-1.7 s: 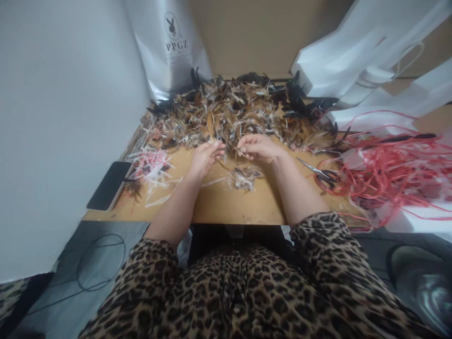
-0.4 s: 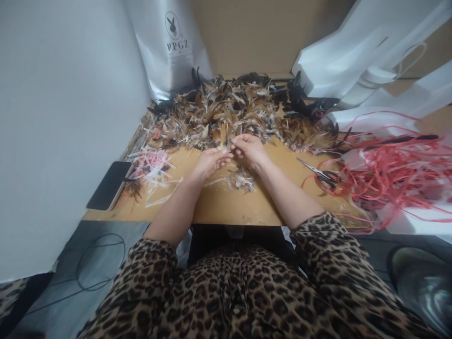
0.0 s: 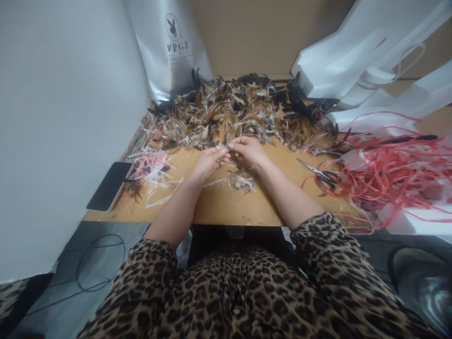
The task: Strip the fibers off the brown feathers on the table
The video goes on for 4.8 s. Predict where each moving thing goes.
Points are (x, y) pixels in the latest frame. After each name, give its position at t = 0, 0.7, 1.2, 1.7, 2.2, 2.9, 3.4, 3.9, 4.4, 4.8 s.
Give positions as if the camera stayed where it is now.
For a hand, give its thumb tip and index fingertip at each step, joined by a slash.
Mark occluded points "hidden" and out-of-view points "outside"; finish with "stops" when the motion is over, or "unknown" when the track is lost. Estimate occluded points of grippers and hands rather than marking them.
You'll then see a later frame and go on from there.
bunch of brown feathers: (222, 135) (209, 127) (209, 128) (211, 129) (210, 128) (208, 130) (212, 127) (215, 130) (221, 134) (224, 133)
brown feather: hidden hidden (227, 156) (227, 156) (226, 156) (229, 153) (225, 149) (229, 148) (228, 139) (230, 131)
left hand: (228, 149)/(227, 153) (217, 141)/(219, 143) (217, 141)/(218, 143) (218, 143)/(219, 144) (218, 143)/(220, 144) (218, 143)/(220, 142) (221, 142)/(222, 144) (222, 145)/(224, 145) (227, 148)/(228, 151) (229, 149)/(227, 154)
right hand: (227, 144)/(231, 145) (229, 150)/(229, 152) (232, 162)/(230, 163) (228, 156)/(232, 159) (232, 158)/(231, 159) (226, 152)/(231, 152) (225, 153)/(227, 153) (227, 144)/(232, 145) stops

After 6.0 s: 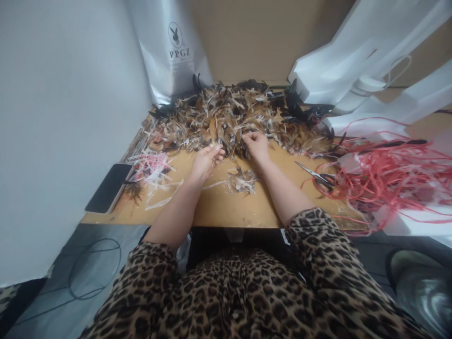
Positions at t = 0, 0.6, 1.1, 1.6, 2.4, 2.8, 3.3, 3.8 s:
bunch of brown feathers: (213, 131) (212, 130) (211, 130) (213, 131) (214, 132) (224, 136) stops
brown feather: (243, 137) (246, 154) (238, 184) (236, 184) (239, 148) (241, 151) (243, 148) (248, 146)
left hand: (221, 146)/(222, 148) (220, 145)/(220, 148) (220, 146)/(220, 148) (221, 146)/(221, 148) (221, 147)/(222, 148) (229, 154)/(229, 154) stops
right hand: (243, 137)/(242, 140) (246, 152)/(247, 151) (248, 197)/(244, 198) (253, 199)/(248, 199) (242, 149)/(246, 149) (252, 156)/(254, 155) (254, 151)/(256, 151) (255, 151)/(257, 151)

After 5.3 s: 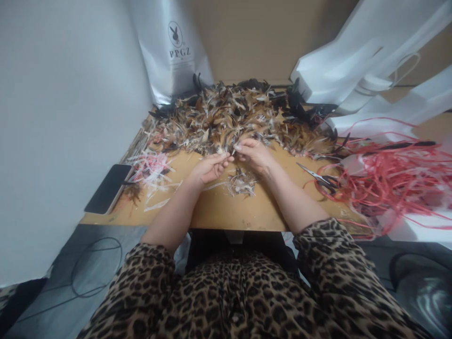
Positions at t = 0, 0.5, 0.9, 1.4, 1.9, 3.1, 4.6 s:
bunch of brown feathers: (223, 139) (225, 141) (224, 138) (223, 136) (219, 134) (215, 134) (224, 139)
brown feather: hidden hidden hidden hidden (273, 133) (241, 136) (232, 142)
right hand: (235, 148)/(239, 149) (230, 152)/(233, 153) (228, 150)/(233, 153) (228, 152)/(233, 155) (273, 130)/(273, 129) (252, 135)/(254, 135) (232, 143)/(237, 148)

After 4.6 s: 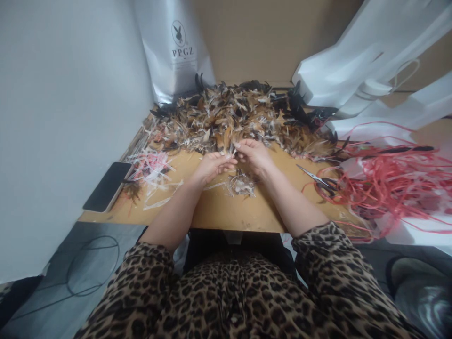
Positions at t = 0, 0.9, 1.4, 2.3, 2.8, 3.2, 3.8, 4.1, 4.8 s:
bunch of brown feathers: (225, 139) (225, 138) (225, 138) (205, 130) (207, 131) (209, 131) (219, 135) stops
left hand: (232, 156)/(234, 158) (231, 155)/(230, 159) (232, 157)/(231, 162) (216, 143)/(216, 144) (218, 144)/(219, 146) (219, 144)/(219, 146) (226, 151)/(228, 152) (228, 153)/(230, 153) (229, 151)/(230, 152)
right hand: (234, 143)/(239, 148) (228, 150)/(231, 150) (229, 151)/(232, 153) (240, 147)/(236, 147) (247, 137)/(246, 138) (238, 145)/(236, 146) (242, 140)/(245, 140) (236, 144)/(239, 144) (230, 144)/(233, 149)

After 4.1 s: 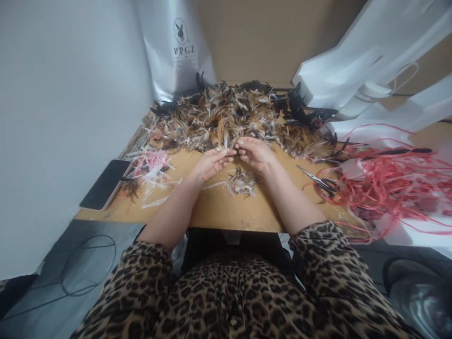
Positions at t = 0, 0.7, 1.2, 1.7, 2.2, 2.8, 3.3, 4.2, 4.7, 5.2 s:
bunch of brown feathers: (222, 135) (222, 133) (223, 136) (222, 134) (221, 134) (230, 141) (218, 135) (226, 137) (225, 136) (202, 127)
brown feather: (235, 143) (232, 140) (231, 140) (236, 146) (239, 160) (239, 154) (232, 148) (231, 137) hidden hidden
left hand: (228, 151)/(230, 151) (230, 150)/(231, 151) (229, 151)/(231, 153) (229, 150)/(229, 152) (227, 150)/(228, 153) (233, 158)/(233, 161) (224, 149)/(226, 148) (230, 153)/(230, 157) (230, 153)/(229, 159) (214, 140)/(215, 142)
right hand: (237, 142)/(240, 142) (231, 143)/(233, 147) (230, 143)/(233, 147) (238, 149)/(239, 151) (247, 161)/(242, 163) (247, 154)/(243, 155) (233, 147)/(234, 148) (231, 147)/(235, 150) (228, 147)/(233, 150) (245, 136)/(244, 137)

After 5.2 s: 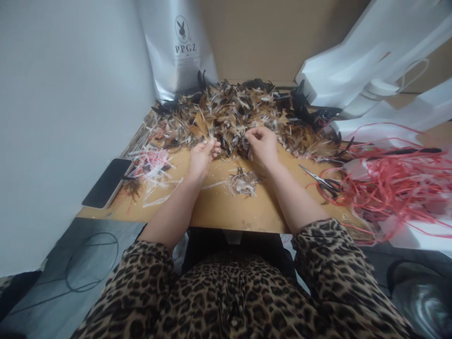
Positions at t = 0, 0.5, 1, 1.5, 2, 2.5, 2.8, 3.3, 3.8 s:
bunch of brown feathers: (203, 126) (202, 126) (212, 127) (212, 130) (208, 125) (212, 126) (215, 128) (218, 131) (221, 124)
left hand: (215, 139)/(216, 141) (214, 138)/(216, 140) (222, 144)/(223, 144) (220, 147)/(221, 146) (221, 141)/(222, 143) (223, 142)/(225, 144) (226, 145)/(226, 148) stops
right hand: (247, 135)/(246, 136) (232, 141)/(231, 142) (244, 137)/(247, 137) (243, 140)/(246, 139) (235, 132)/(242, 136) (225, 137)/(232, 140) (224, 139)/(230, 142) (223, 143)/(229, 144) (220, 141)/(230, 144)

